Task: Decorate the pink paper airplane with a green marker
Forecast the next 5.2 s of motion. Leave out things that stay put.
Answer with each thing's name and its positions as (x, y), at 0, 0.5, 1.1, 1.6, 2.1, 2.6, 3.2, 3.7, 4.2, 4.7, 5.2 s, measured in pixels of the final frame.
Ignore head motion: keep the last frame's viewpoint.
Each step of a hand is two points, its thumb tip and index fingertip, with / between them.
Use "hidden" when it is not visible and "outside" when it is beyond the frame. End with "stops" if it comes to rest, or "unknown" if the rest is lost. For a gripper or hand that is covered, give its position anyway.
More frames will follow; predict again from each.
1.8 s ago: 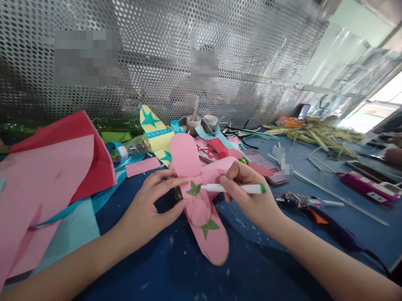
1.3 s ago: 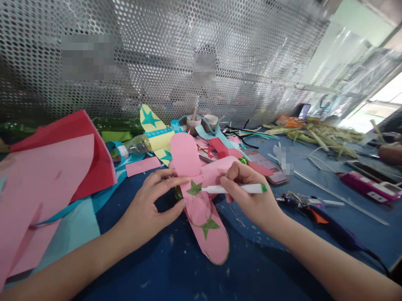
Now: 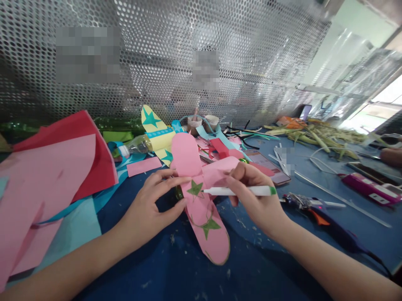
white marker with green end: (239, 191) (229, 195) stops
right hand: (223, 180)/(239, 190) (215, 188)/(227, 195) (214, 188)/(227, 197) (214, 188)/(227, 197) (214, 188)/(228, 196) (215, 188)/(229, 197) (213, 188)/(229, 197) (213, 192)/(228, 199) (212, 190)/(226, 198) (214, 188)/(228, 197) (215, 187)/(229, 197)

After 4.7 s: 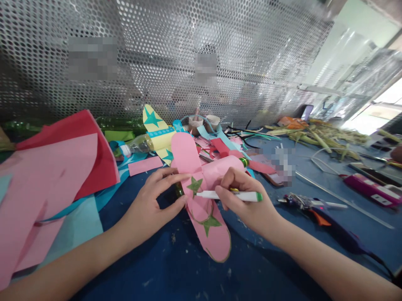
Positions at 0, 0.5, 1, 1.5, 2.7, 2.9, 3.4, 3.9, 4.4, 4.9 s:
white marker with green end: (229, 195) (230, 194) (230, 193) (229, 195) (234, 190) (235, 188) (235, 189) (234, 189) (233, 191) (232, 191)
right hand: (215, 188)/(229, 197) (216, 187)/(230, 196) (217, 187)/(231, 195) (216, 187)/(230, 196) (222, 182)/(236, 189) stops

